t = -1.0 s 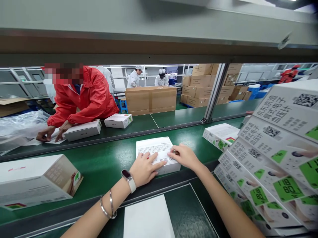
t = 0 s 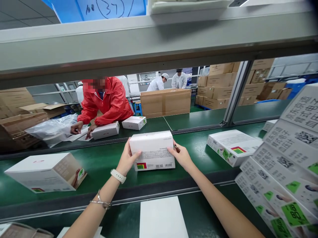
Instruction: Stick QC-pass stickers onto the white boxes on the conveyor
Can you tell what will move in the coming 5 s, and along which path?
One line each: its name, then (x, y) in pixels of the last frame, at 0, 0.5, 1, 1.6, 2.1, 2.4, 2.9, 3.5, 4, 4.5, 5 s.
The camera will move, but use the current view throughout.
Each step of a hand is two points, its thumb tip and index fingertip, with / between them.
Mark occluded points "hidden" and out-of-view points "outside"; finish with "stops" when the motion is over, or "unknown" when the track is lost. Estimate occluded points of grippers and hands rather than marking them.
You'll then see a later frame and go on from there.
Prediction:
white product box: (152, 151) (91, 165) stops
white product box: (235, 147) (235, 147) (235, 147) (235, 147) (235, 147) (235, 147) (235, 147) (180, 153) (169, 157) (158, 159) (151, 154)
stack of QC sticker sheets: (162, 219) (162, 219) (162, 219) (162, 219) (163, 231) (163, 231) (163, 210) stops
round clear QC sticker: hidden outside outside (192, 222) (199, 208) (197, 205) (192, 162) (184, 162) hidden hidden hidden
left hand: (141, 151)/(133, 138) (157, 199)/(161, 183) unknown
right hand: (169, 149)/(167, 143) (176, 194)/(177, 198) outside (195, 222)/(202, 225) (203, 208)/(207, 217) (202, 204)/(206, 211) (196, 161)/(201, 160) (187, 161)/(191, 157) (184, 152)/(188, 152) (176, 152)/(177, 156) (166, 154)/(164, 148)

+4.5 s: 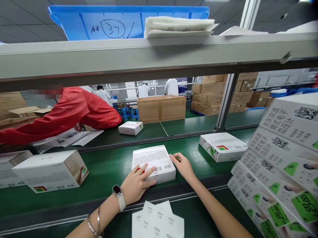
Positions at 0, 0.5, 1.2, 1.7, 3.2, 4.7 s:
white product box: (153, 165) (146, 159) hidden hidden hidden hidden
stack of QC sticker sheets: (158, 222) (158, 222) (158, 222) (158, 222) outside (149, 214)
left hand: (148, 185)/(158, 182) (135, 159)/(128, 146) outside/(157, 212) outside/(157, 215) (132, 233)/(131, 235) unknown
right hand: (171, 157)/(173, 161) (161, 160)/(160, 154) (166, 223)/(168, 223) (159, 237)/(164, 233) (169, 225)/(176, 233) (159, 190)/(167, 193)

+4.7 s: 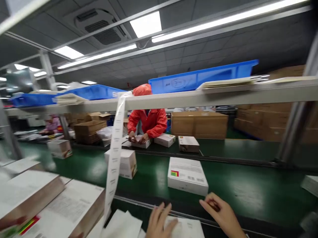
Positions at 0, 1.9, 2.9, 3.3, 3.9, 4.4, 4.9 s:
white product box: (187, 175) (156, 172) (151, 168) (174, 166) (154, 165) stops
right hand: (202, 202)/(209, 209) (169, 170)/(169, 169) (181, 177)/(180, 182) (185, 172)/(184, 164) (194, 203)/(191, 200) (205, 236)/outside (200, 237)/outside

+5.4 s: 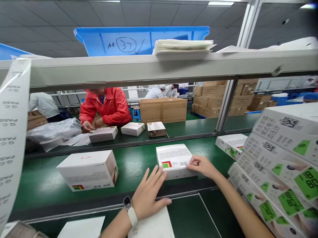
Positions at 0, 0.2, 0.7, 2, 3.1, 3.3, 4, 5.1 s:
white product box: (175, 161) (175, 161) (167, 161) (93, 171) stops
white product box: (233, 145) (233, 145) (233, 145) (233, 145) (233, 145) (233, 145) (233, 145) (173, 155)
left hand: (170, 203)/(168, 174) (174, 185)/(175, 164) (164, 178)/(171, 166) (130, 174)/(129, 162) (160, 227)/(165, 208) unknown
right hand: (188, 166)/(192, 167) (180, 166)/(185, 166) (181, 157)/(186, 160) (165, 189)/(163, 186) (165, 234)/(173, 230) (167, 217)/(174, 220) (176, 190)/(182, 192) (179, 156)/(183, 157)

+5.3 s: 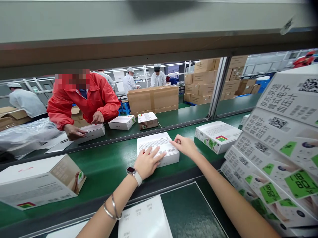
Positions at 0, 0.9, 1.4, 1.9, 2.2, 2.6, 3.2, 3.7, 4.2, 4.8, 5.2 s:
white product box: (158, 149) (130, 150) (112, 170) outside stops
white product box: (218, 136) (218, 136) (218, 136) (218, 136) (218, 136) (218, 136) (218, 136) (218, 136) (155, 153) (142, 159) (131, 151)
round clear QC sticker: hidden hidden hidden hidden hidden hidden (157, 212) (171, 158) hidden hidden hidden
left hand: (157, 163)/(166, 154) (123, 153)/(114, 140) (103, 155)/(100, 149) (135, 231)/(138, 206) outside/(145, 207) outside/(145, 207) unknown
right hand: (172, 142)/(177, 144) (155, 155)/(156, 144) unknown

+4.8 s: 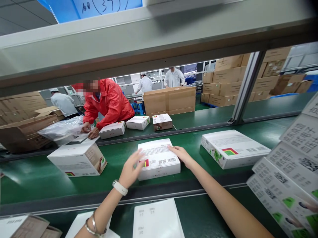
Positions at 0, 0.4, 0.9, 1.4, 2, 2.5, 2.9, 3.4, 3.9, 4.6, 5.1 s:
white product box: (158, 159) (148, 151) (100, 163) stops
white product box: (234, 148) (234, 148) (234, 148) (234, 148) (234, 148) (234, 148) (234, 148) (168, 156) (157, 158) (136, 166) (133, 161)
round clear QC sticker: hidden hidden hidden hidden (156, 217) (186, 174) (184, 164) (175, 164) hidden hidden hidden
left hand: (146, 163)/(148, 158) (139, 154)/(133, 142) (146, 194)/(141, 171) outside/(153, 205) outside/(150, 204) (163, 225)/(156, 190) unknown
right hand: (171, 146)/(170, 151) (165, 149)/(165, 140) (167, 179)/(167, 182) (158, 205)/(162, 206) (159, 216)/(164, 213) (190, 173)/(198, 173) (186, 161)/(193, 162) (176, 163)/(181, 162) (172, 175)/(168, 158) (160, 153)/(159, 157) (162, 163)/(164, 150)

